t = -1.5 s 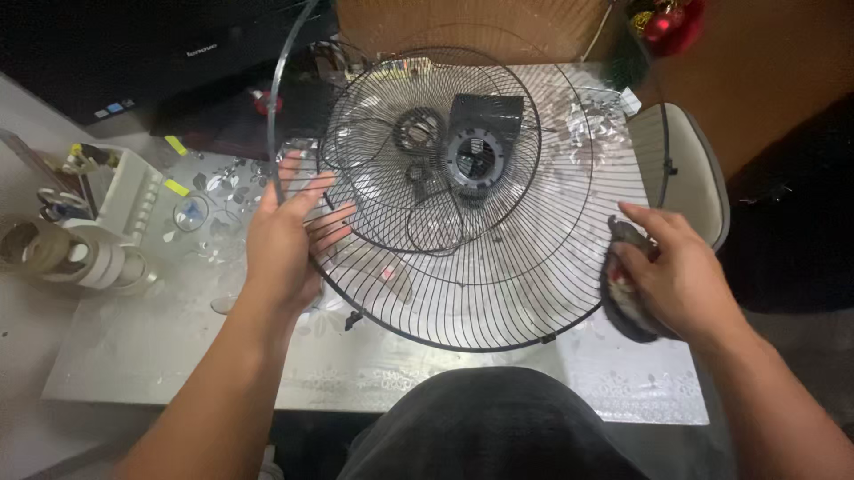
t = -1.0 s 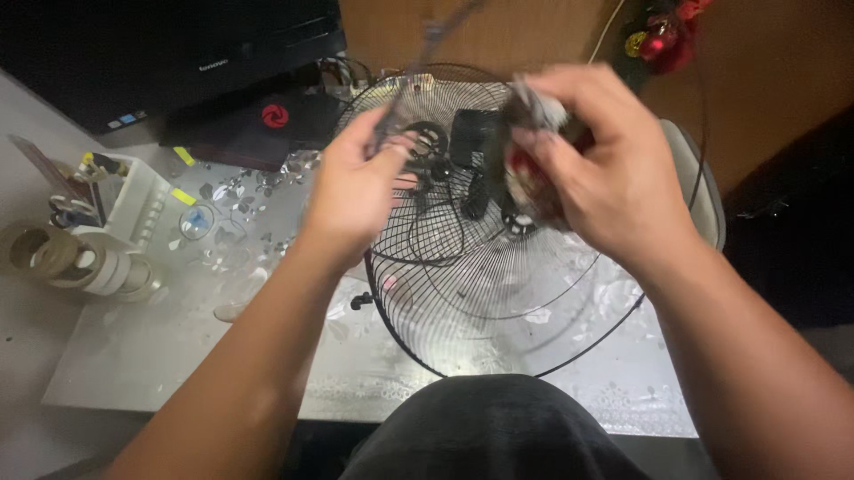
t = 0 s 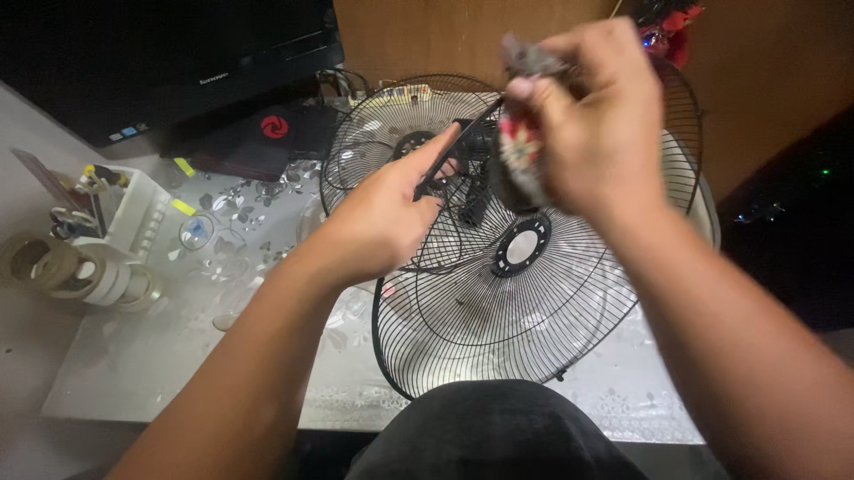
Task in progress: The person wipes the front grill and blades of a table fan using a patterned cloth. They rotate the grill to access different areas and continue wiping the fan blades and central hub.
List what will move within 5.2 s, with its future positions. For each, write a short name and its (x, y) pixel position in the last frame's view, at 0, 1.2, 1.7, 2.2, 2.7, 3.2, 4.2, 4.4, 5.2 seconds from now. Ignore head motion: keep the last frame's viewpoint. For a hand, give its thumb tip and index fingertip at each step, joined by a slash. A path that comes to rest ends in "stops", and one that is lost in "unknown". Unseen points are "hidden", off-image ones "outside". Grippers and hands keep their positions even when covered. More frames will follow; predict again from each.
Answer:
black wire front fan grill: (523, 240) (526, 238) (561, 249) (526, 238) (526, 234) (518, 232) (526, 236) (526, 238) (520, 234)
red floral patterned cloth: (523, 133) (545, 153) (604, 145) (496, 159) (509, 153) (619, 121) (505, 183) (550, 149) (650, 139)
left hand: (431, 203)/(452, 125) (461, 199)/(463, 130) (434, 240)/(430, 195) (435, 184)/(453, 125) (437, 185)/(454, 118) (422, 196)/(438, 133) (425, 206)/(444, 148) (433, 198)/(450, 136) (393, 213)/(400, 165)
right hand: (518, 83)/(536, 56) (533, 102)/(536, 73) (590, 78)/(629, 43) (518, 106)/(517, 86) (515, 107)/(517, 87) (627, 47)/(634, 27) (497, 125)/(499, 105) (544, 86)/(550, 66) (670, 70)/(665, 57)

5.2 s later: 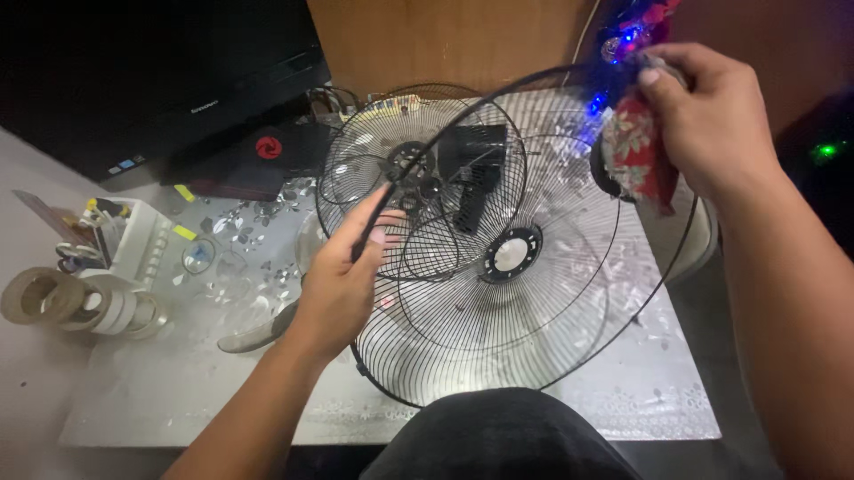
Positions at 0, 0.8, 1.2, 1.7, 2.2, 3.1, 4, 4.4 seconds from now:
black wire front fan grill: (512, 247) (508, 255) (499, 260) (508, 260) (494, 262) (492, 263) (483, 269) (487, 264)
red floral patterned cloth: (636, 144) (472, 148) (608, 146) (475, 157) (566, 140) (654, 168) (558, 160) (584, 156)
left hand: (384, 234)/(388, 186) (438, 155)/(430, 158) (428, 166)/(449, 141) (438, 168)/(439, 164) (418, 177)/(437, 157) (386, 200)/(402, 173) (422, 163)/(429, 163) (424, 157)/(426, 159)
right hand: (651, 76)/(645, 63) (475, 126)/(461, 104) (603, 85)/(606, 69) (490, 149)/(477, 124) (565, 104)/(549, 87) (673, 81)/(657, 69) (545, 110)/(542, 103) (577, 100)/(574, 90)

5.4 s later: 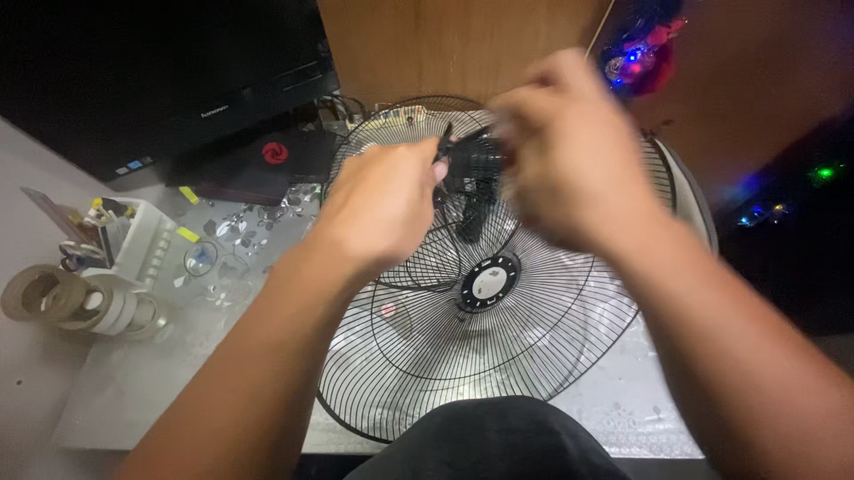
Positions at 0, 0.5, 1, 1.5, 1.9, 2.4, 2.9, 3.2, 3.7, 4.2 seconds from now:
black wire front fan grill: (490, 276) (480, 280) (487, 269) (512, 278) (467, 287) (467, 289) (454, 284) (470, 287) (452, 283) (462, 286)
red floral patterned cloth: (511, 167) (602, 185) (643, 176) (575, 154) (501, 180) (459, 185) (571, 187) (460, 192) (567, 179) (536, 182)
left hand: (433, 166)/(435, 169) (424, 172)/(417, 177) (385, 190)/(397, 172) (391, 236)/(371, 167) (433, 148)/(425, 143) (428, 151)/(414, 156) (394, 154)/(375, 165) (423, 152)/(406, 155) (393, 152)/(375, 161) (414, 163)/(395, 168)
right hand: (521, 142)/(507, 124) (602, 123)/(605, 111) (671, 91)/(654, 80) (582, 81)/(573, 74) (495, 119)/(504, 93) (464, 136)/(461, 121) (577, 121)/(585, 110) (458, 133)/(455, 115) (568, 115)/(575, 103) (531, 117)/(533, 100)

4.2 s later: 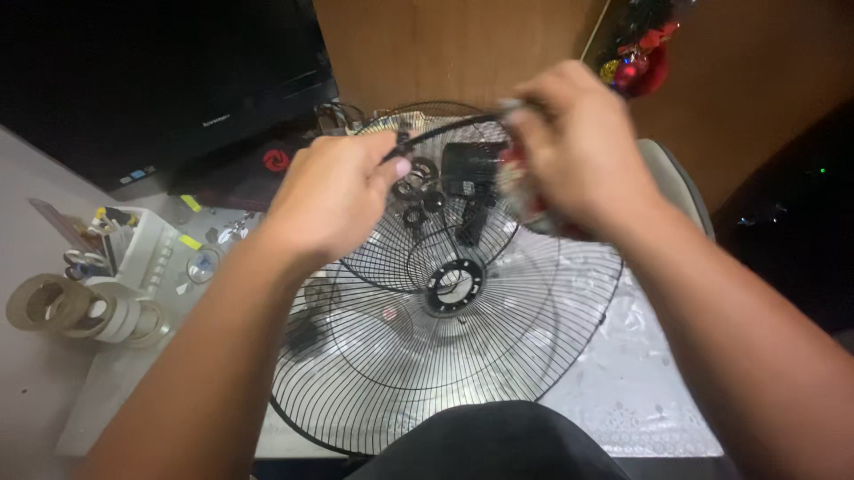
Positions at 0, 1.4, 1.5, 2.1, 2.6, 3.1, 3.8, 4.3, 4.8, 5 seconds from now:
red floral patterned cloth: (523, 180) (526, 180) (502, 176) (512, 149) (579, 154) (542, 99) (554, 155) (477, 159) (581, 173) (537, 150)
left hand: (404, 164)/(386, 171) (430, 181)/(431, 125) (429, 167)/(441, 121) (446, 150)/(466, 116) (397, 162)/(411, 120) (413, 155)/(432, 120) (402, 165)/(419, 125) (426, 165)/(448, 127) (388, 171)/(401, 136) (420, 169)/(438, 129)
right hand: (515, 117)/(516, 101) (511, 115)/(509, 96) (501, 112)/(500, 84) (513, 102)/(534, 74) (593, 114)/(599, 91) (524, 108)/(554, 54) (560, 135)/(561, 108) (479, 140)/(471, 118) (592, 155)/(586, 140) (542, 124)/(530, 101)

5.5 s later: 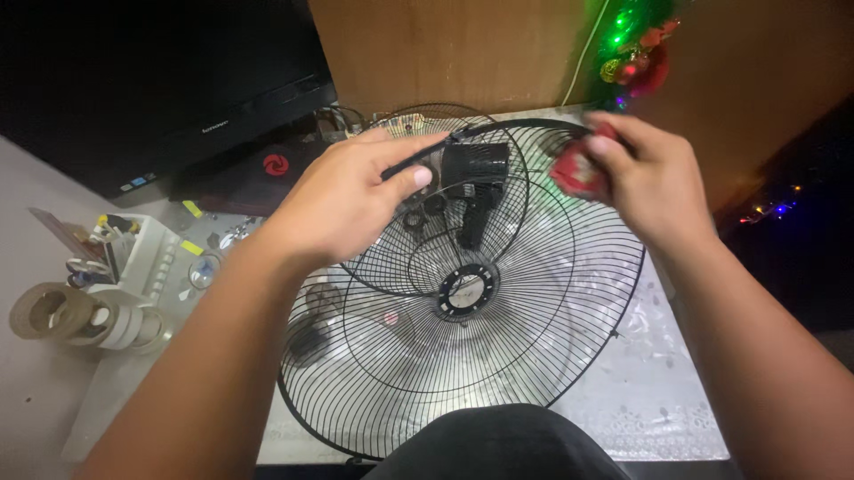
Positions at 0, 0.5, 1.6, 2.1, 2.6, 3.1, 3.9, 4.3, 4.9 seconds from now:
black wire front fan grill: (466, 288) (477, 288) (510, 264) (475, 275) (478, 278) (473, 281) (471, 276) (462, 277) (460, 279)
red floral patterned cloth: (582, 165) (526, 159) (590, 124) (592, 74) (580, 146) (564, 146) (526, 175) (411, 197) (466, 167)
left hand: (423, 174)/(446, 134) (441, 170)/(466, 131) (375, 282)/(370, 219) (413, 174)/(432, 130) (411, 185)/(431, 140) (408, 190)/(430, 145) (407, 181)/(422, 138) (401, 175)/(415, 141) (405, 177)/(423, 144)
right hand: (595, 142)/(590, 122) (532, 135)/(521, 106) (596, 94)/(576, 75) (606, 66)/(604, 21) (590, 127)/(584, 111) (580, 134)/(573, 111) (534, 169)/(548, 154) (400, 228)/(412, 193) (464, 205)/(473, 169)

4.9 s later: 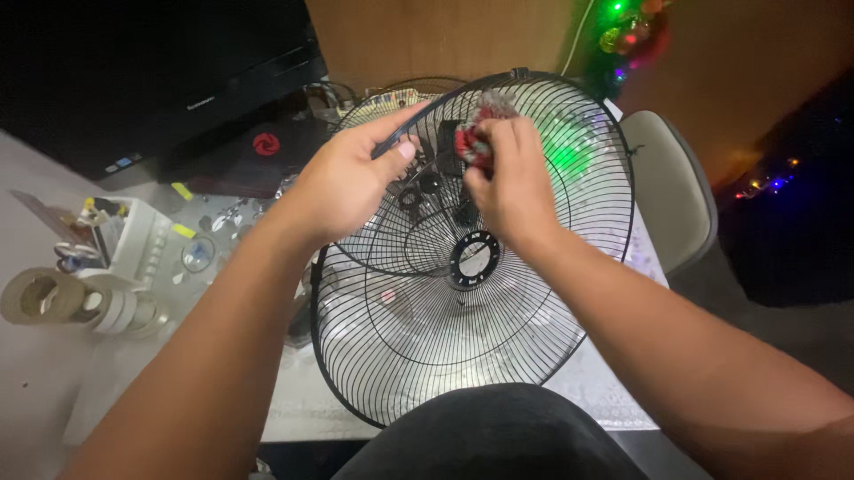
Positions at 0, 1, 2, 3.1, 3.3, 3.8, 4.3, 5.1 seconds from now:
black wire front fan grill: (474, 253) (471, 249) (457, 254) (408, 230) (413, 220) (440, 208) (465, 147) (471, 182)
red floral patterned cloth: (480, 136) (427, 241) (468, 282) (616, 206) (618, 204) (715, 140) (743, 119) (651, 179)
left hand: (418, 145)/(436, 109) (405, 154)/(416, 115) (365, 169)/(370, 127) (240, 228)/(246, 219) (243, 220)/(254, 206) (239, 178)/(280, 182) (233, 109)/(251, 92) (312, 144)/(309, 138)
right hand: (477, 177)/(487, 139) (426, 246)/(428, 206) (471, 296)/(477, 274) (600, 281)/(592, 241) (605, 270)/(597, 242) (664, 222)/(686, 185) (741, 64)/(725, 74) (642, 128)/(628, 159)

